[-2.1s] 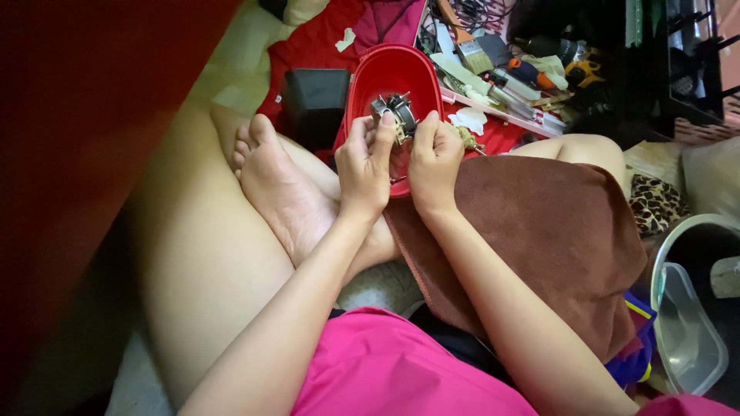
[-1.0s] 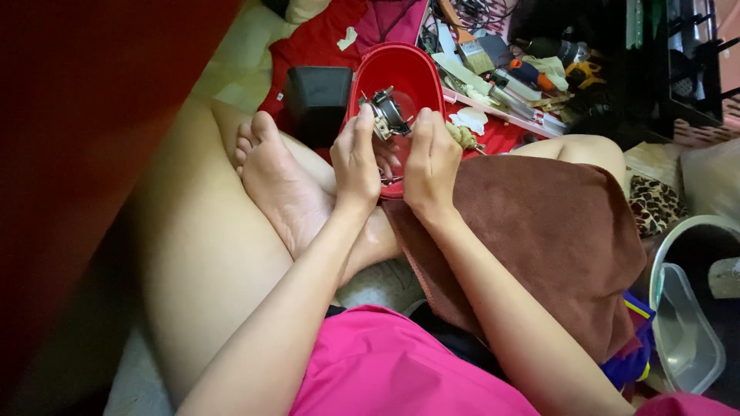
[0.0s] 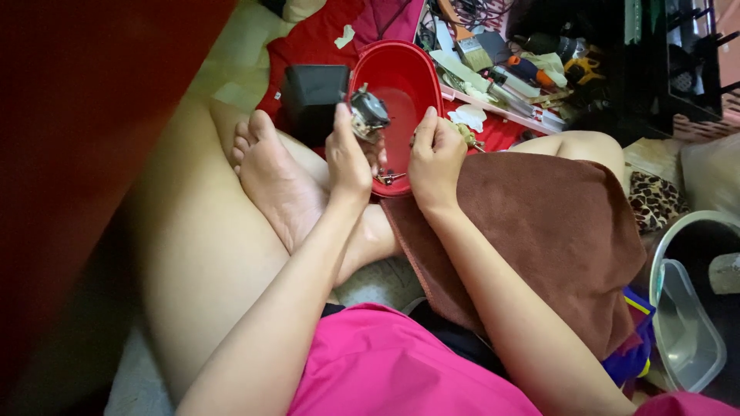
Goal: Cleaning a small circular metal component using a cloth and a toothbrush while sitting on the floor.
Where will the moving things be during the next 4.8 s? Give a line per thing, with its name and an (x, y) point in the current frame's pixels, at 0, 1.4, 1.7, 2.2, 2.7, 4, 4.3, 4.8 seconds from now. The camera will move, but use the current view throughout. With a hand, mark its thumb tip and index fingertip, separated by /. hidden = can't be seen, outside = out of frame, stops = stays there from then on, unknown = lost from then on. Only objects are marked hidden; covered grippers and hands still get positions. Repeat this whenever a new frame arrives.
small round metal speaker frame: (369, 113) (391, 136) (387, 133) (389, 137) (395, 142) (392, 136) stops
left hand: (336, 101)/(383, 139) (370, 117)/(389, 122) (363, 114)/(389, 129) (377, 115)/(394, 136) (389, 116)/(391, 153) (389, 114)/(380, 140) stops
right hand: (430, 109)/(413, 143) (421, 112)/(410, 134) (426, 110)/(411, 136) (389, 115)/(394, 111) (405, 117)/(404, 116) (408, 114)/(402, 99) (401, 117)/(394, 114) (400, 118)/(400, 124)

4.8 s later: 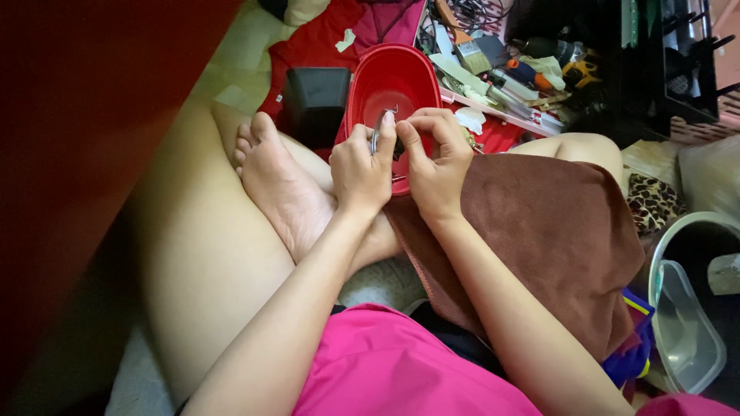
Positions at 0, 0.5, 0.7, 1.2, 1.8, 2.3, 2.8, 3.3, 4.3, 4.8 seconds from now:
small round metal speaker frame: (392, 140) (391, 140) (392, 139) (392, 136) (390, 134) (392, 134) (389, 132) (389, 130) stops
left hand: (391, 119)/(382, 145) (386, 116)/(382, 142) (385, 115)/(383, 142) (381, 114)/(381, 141) (377, 114)/(380, 143) (382, 114)/(383, 138) (377, 112)/(379, 138) (377, 111)/(379, 135) (366, 108)/(381, 153) (376, 107)/(382, 147)
right hand: (399, 121)/(399, 127) (396, 130)/(393, 125) (397, 129)/(395, 127) (415, 122)/(410, 123) (409, 119)/(405, 139) (427, 117)/(417, 146) (427, 114)/(424, 122) (433, 111)/(418, 117) (389, 135)/(389, 134) (398, 130)/(400, 130)

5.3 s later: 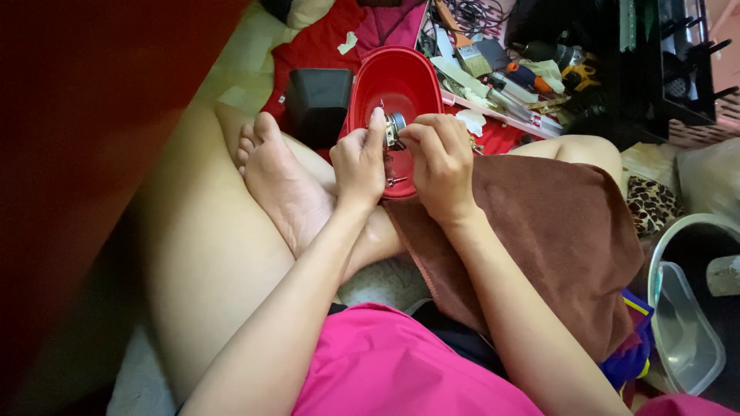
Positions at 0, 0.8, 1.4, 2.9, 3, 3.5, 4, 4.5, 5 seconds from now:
small round metal speaker frame: (392, 129) (385, 127) (403, 127) (415, 127) (415, 125) (412, 121) (410, 120) (400, 118) (399, 118)
left hand: (381, 108)/(388, 152) (369, 108)/(390, 157) (387, 111)/(401, 158) (406, 121)/(409, 147) (406, 121)/(409, 147) (413, 123)/(406, 142) (412, 125)/(404, 138) (410, 126)/(393, 129) (398, 114)/(396, 140)
right hand: (402, 130)/(400, 134) (390, 139)/(410, 100) (394, 137)/(407, 103) (441, 121)/(420, 134) (441, 123)/(420, 130) (439, 124)/(418, 128) (441, 124)/(423, 124) (449, 126)/(432, 127) (417, 119)/(402, 150)

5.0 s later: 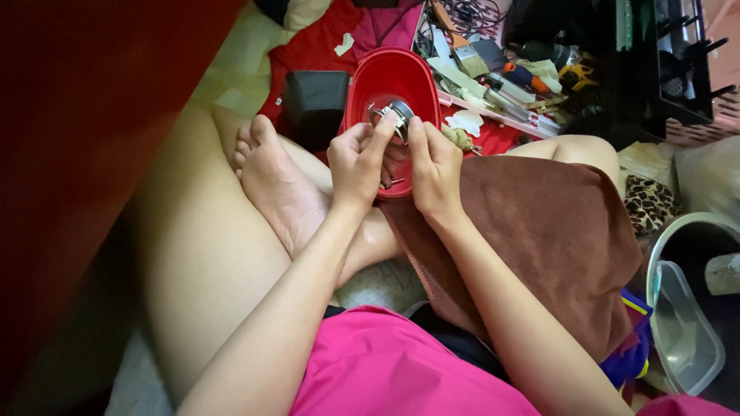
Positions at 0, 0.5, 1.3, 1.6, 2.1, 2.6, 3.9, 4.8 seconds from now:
small round metal speaker frame: (395, 120) (397, 121) (396, 121) (398, 122) (358, 109) (385, 121) (394, 130) (403, 129)
left hand: (394, 117)/(393, 143) (387, 114)/(394, 142) (375, 104)/(389, 143) (374, 104)/(390, 146) (325, 96)/(367, 130) (360, 106)/(388, 144) (367, 106)/(400, 158) (410, 134)/(394, 152)
right hand: (413, 122)/(399, 152) (417, 121)/(402, 155) (424, 124)/(408, 146) (427, 124)/(411, 149) (450, 119)/(440, 149) (396, 126)/(389, 157) (392, 130)/(399, 116) (417, 122)/(414, 143)

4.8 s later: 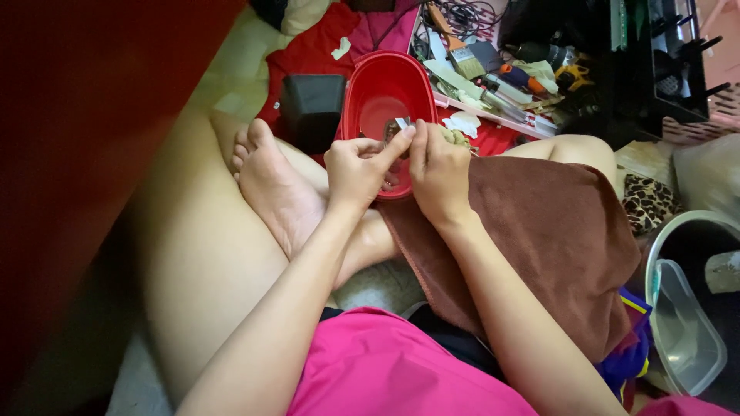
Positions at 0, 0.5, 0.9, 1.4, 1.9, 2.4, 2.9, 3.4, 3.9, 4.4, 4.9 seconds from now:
small round metal speaker frame: (400, 131) (399, 133) (381, 123) (375, 118) (349, 126) (375, 152) (283, 168) (294, 168) (299, 165) (445, 192) (466, 187)
red oval plastic tub: (388, 118) (388, 118) (388, 118) (388, 118) (388, 118) (388, 118) (388, 118) (422, 61) (345, 35) stops
brown cloth: (521, 246) (521, 246) (521, 246) (521, 246) (521, 246) (521, 246) (521, 246) (521, 246) (521, 246) (510, 242) (528, 214)
left hand: (406, 135)/(392, 153) (401, 125)/(389, 156) (358, 102)/(390, 149) (341, 93)/(379, 145) (317, 96)/(353, 154) (346, 107)/(375, 162) (249, 135)/(278, 131) (259, 138)/(296, 169) (261, 132)/(299, 168) (439, 168)/(431, 209) (438, 157)/(438, 214)
right hand: (413, 123)/(411, 144) (423, 120)/(420, 138) (409, 121)/(409, 130) (396, 133)/(394, 106) (415, 121)/(407, 151) (486, 157)/(515, 112) (520, 142)/(530, 160) (469, 86)/(462, 100) (399, 72)/(413, 68) (470, 161)/(473, 172) (452, 141)/(431, 142)

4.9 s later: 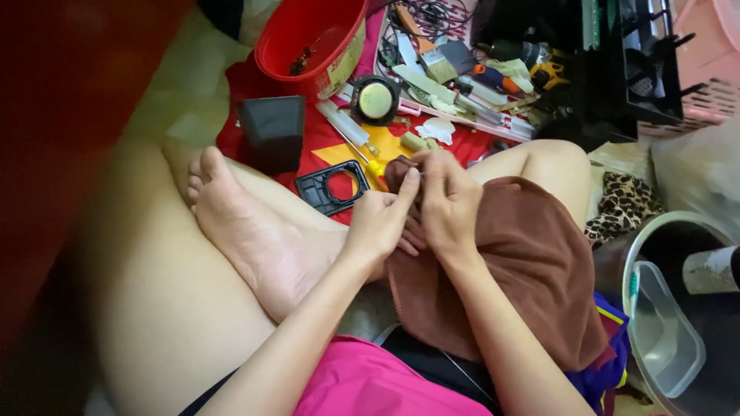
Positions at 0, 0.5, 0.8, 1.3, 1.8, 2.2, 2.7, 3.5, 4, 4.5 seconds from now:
small round metal speaker frame: (449, 203) (471, 197) (493, 194) (425, 187) (441, 174) (435, 176) (433, 175) (433, 186) (431, 185) (439, 192)
brown cloth: (497, 268) (496, 260) (505, 255) (511, 243) (503, 241) (501, 241) (503, 241) (500, 238) stops
left hand: (417, 174)/(421, 230) (398, 216)/(401, 214) (445, 234)/(450, 227) (445, 200)/(460, 211) (467, 192)/(441, 196) (455, 195)/(438, 193) (462, 188)/(443, 192) (466, 193)/(441, 188) (459, 193)/(439, 190) (469, 227)/(446, 203)
right hand: (431, 158)/(410, 158) (510, 147)/(463, 156) (544, 142)/(488, 150) (425, 176)/(406, 179) (415, 172)/(412, 171) (406, 174)/(406, 173) (409, 166)/(404, 167) (456, 138)/(438, 148) (433, 168)/(417, 156) (442, 147)/(424, 154)

